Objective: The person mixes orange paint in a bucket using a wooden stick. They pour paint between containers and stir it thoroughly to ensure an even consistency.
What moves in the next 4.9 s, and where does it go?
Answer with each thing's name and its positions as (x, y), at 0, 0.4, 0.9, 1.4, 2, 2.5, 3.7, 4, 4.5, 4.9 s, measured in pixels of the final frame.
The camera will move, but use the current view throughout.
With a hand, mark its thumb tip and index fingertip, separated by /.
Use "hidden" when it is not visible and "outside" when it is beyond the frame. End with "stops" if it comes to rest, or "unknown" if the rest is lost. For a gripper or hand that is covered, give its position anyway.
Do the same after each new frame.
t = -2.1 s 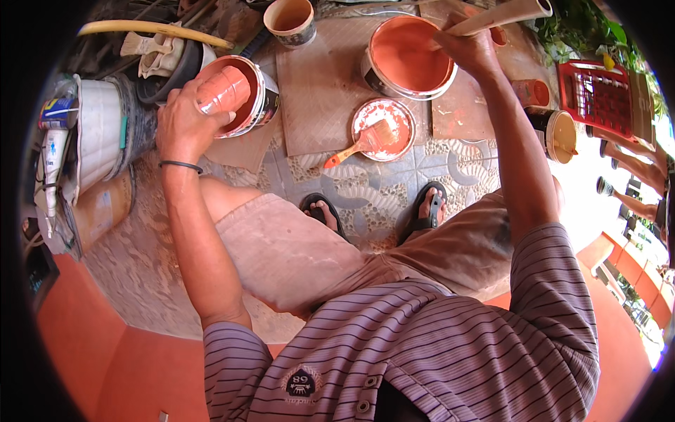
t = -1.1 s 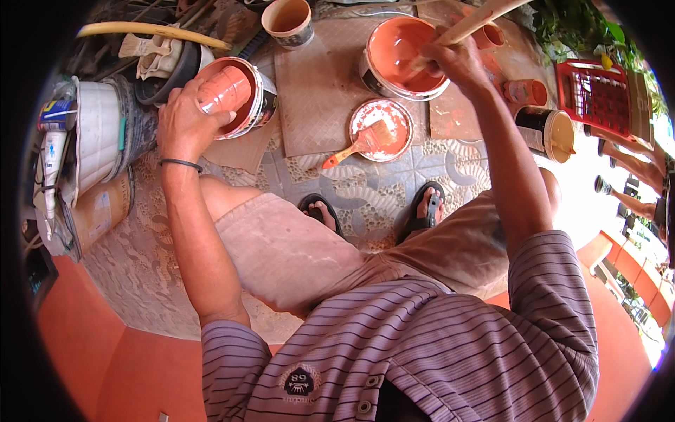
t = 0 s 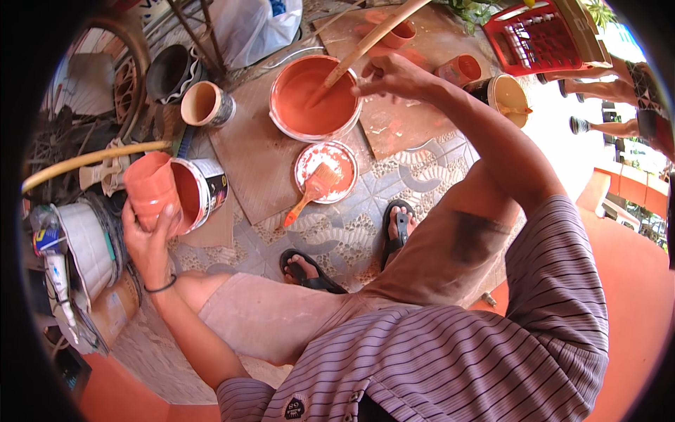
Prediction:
paint-coated ribbed plastic cup: (153, 190) (130, 209) (130, 212) (130, 206) (97, 246) (94, 289) (119, 292) (120, 294) (112, 300) (103, 286)
cut plastic bottle with Le Minerale label: (458, 72) (458, 72) (462, 71) (462, 85) (297, 68) (154, 197) (136, 215) (130, 217) (168, 166) (241, 81)
left hand: (167, 205)/(139, 190) (135, 231)/(114, 218) (134, 235)/(112, 221) (139, 232)/(111, 217) (140, 246)/(96, 237) (125, 260)/(89, 267) (112, 274)/(89, 278) (109, 276)/(88, 280) (108, 271)/(89, 273) (118, 260)/(93, 262)
right hand: (354, 92)/(370, 89) (430, 85)/(458, 86) (436, 72)/(466, 67) (431, 96)/(472, 67) (332, 98)/(311, 17) (224, 162)/(144, 112) (149, 163)/(132, 177) (136, 164)/(120, 179) (201, 172)/(196, 124) (288, 103)/(281, 37)

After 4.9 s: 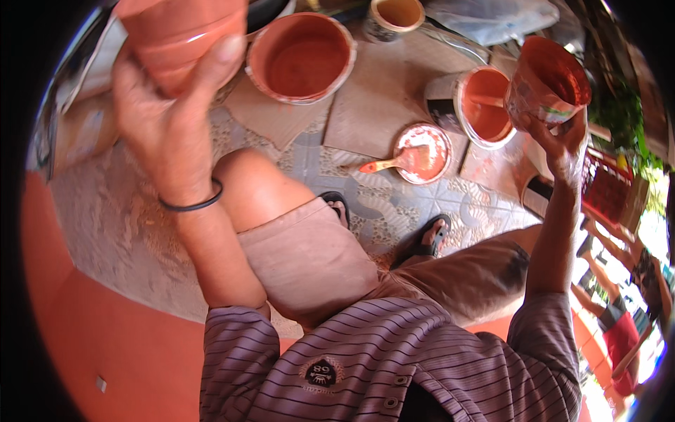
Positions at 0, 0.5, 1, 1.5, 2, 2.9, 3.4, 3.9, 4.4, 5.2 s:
long wooden stirring stick: (496, 101) (496, 101) (496, 101) (496, 101) (496, 101) (496, 101) (496, 101) (532, 99) (528, 105) (530, 109)
paint-coated ribbed plastic cup: (185, 37) (489, 74) (383, 92) (362, 104) (367, 108) stops
cut plastic bottle with Le Minerale label: (546, 84) (528, 121) (522, 118) (513, 118) (506, 121) (499, 129) (493, 145) (478, 115) (485, 96) (488, 90)
left hand: (224, 41)/(163, 14) (407, 100)/(372, 3) (386, 111)/(353, 80) (370, 120)/(335, 95) (401, 161)/(385, 150) (494, 156)/(484, 155) (502, 142)/(497, 149) (492, 122)/(463, 102) (469, 111)/(482, 70) (460, 94)/(495, 68)
right hand: (525, 113)/(551, 75) (539, 139)/(542, 101) (538, 131)/(538, 100) (523, 137)/(527, 106) (519, 135)/(524, 108) (494, 151)/(519, 121) (521, 152)/(509, 143) (527, 98)/(525, 93) (522, 117)/(524, 114) (519, 113)/(526, 114)

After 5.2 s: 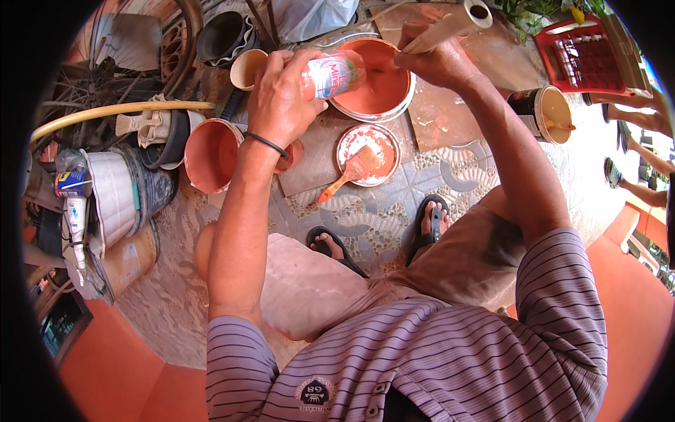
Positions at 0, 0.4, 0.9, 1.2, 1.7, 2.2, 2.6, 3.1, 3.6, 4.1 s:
long wooden stirring stick: (427, 41) (434, 37) (428, 38) (415, 42) (423, 38) (414, 35) (430, 30) (450, 39) stops
right hand: (396, 60)/(407, 53) (398, 54)/(402, 49) (403, 48)/(413, 43) (391, 52)/(399, 45) (387, 52)/(400, 47) (393, 52)/(400, 49) (396, 42)/(400, 44) (520, 105)/(521, 102) (555, 123)/(553, 119) (560, 137)/(560, 138)

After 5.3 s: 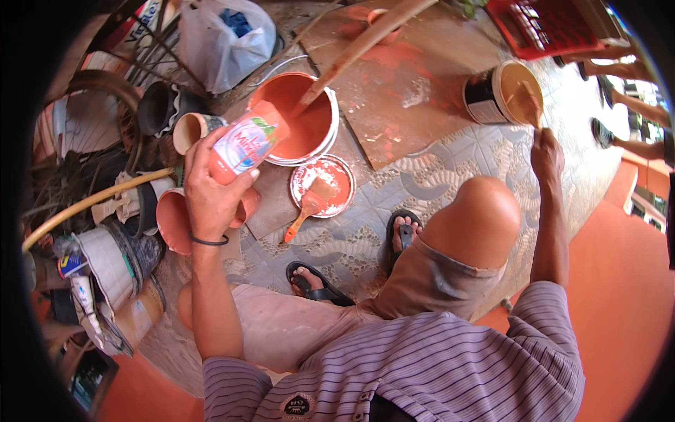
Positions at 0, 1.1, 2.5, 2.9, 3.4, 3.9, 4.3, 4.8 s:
cut plastic bottle with Le Minerale label: (246, 143) (267, 135) (262, 133) (253, 140) (259, 131) (268, 129) (281, 116) (297, 101)
wide paintbrush with tan-coated bristles: (530, 108) (533, 106) (537, 115) (530, 115) (545, 114) (406, 90) (136, 295) (125, 300)
left hand: (247, 172)/(224, 130) (272, 165)/(241, 127) (261, 158)/(232, 117) (256, 168)/(228, 129) (264, 161)/(230, 122) (280, 156)/(241, 127) (297, 154)/(268, 130) (318, 133)/(278, 115)
right hand: (538, 129)/(540, 137) (542, 126)/(544, 131) (533, 128)/(535, 134) (534, 139)/(523, 141) (547, 133)/(538, 139) (499, 124)/(480, 133) (291, 218)/(281, 222) (182, 234)/(183, 217)

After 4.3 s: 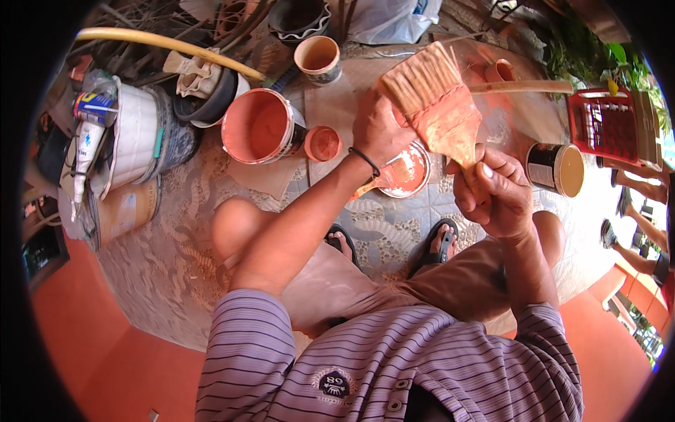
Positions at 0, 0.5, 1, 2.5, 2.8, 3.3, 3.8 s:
cut plastic bottle with Le Minerale label: (428, 92) (442, 90) (437, 89) hidden (395, 70) (315, 44) (343, 38)
wide paintbrush with tan-coated bristles: (443, 114) (261, 104) (268, 115) (331, 62) (492, 136) (412, 125) (364, 123)
left hand: (421, 128)/(405, 95) (441, 122)/(418, 90) (432, 112)/(405, 81) (426, 117)/(400, 89) (407, 98)/(364, 70) (367, 24)/(317, 1) (363, 26)/(314, 1)
right hand: (487, 163)/(453, 165) (303, 126)/(310, 113) (288, 121)/(305, 113) (339, 101)/(348, 93) (504, 171)/(486, 166) (358, 111)/(358, 109) (370, 148)/(370, 143)

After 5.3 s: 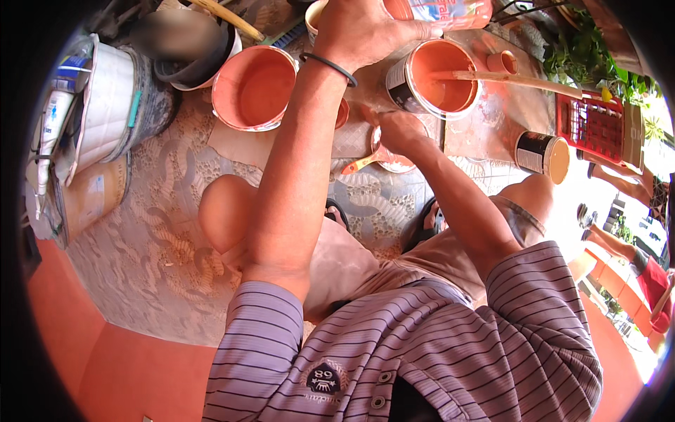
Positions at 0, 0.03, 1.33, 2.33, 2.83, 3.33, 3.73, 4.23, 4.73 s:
paint-coated ribbed plastic cup: (342, 113) (342, 113) (342, 113) (342, 113) (342, 113) (342, 113) (332, 108) (347, 104) (240, 81)
cut plastic bottle with Le Minerale label: (441, 12) (442, 16) (438, 54) (519, 135) (489, 132) stops
wide paintbrush with tan-coated bristles: (368, 114) (370, 112) hidden (363, 73) (356, 104) (357, 79) (365, 113) (354, 90) (343, 67)
left hand: (449, 16)/outside (449, 21)/outside (434, 49)/(457, 26) (502, 155)/(506, 121) (463, 140)/(467, 107) (334, 150)/(306, 147) (352, 121)/(316, 104) (347, 129)/(308, 95) (233, 101)/(217, 57)
right hand: (383, 130)/(373, 104) (386, 128)/(378, 105) (363, 114)/(360, 106) (361, 110)/(364, 100) (365, 139)/(362, 132) (364, 105)/(362, 89) (373, 127)/(368, 118) (356, 124)/(355, 119) (361, 94)/(356, 76)

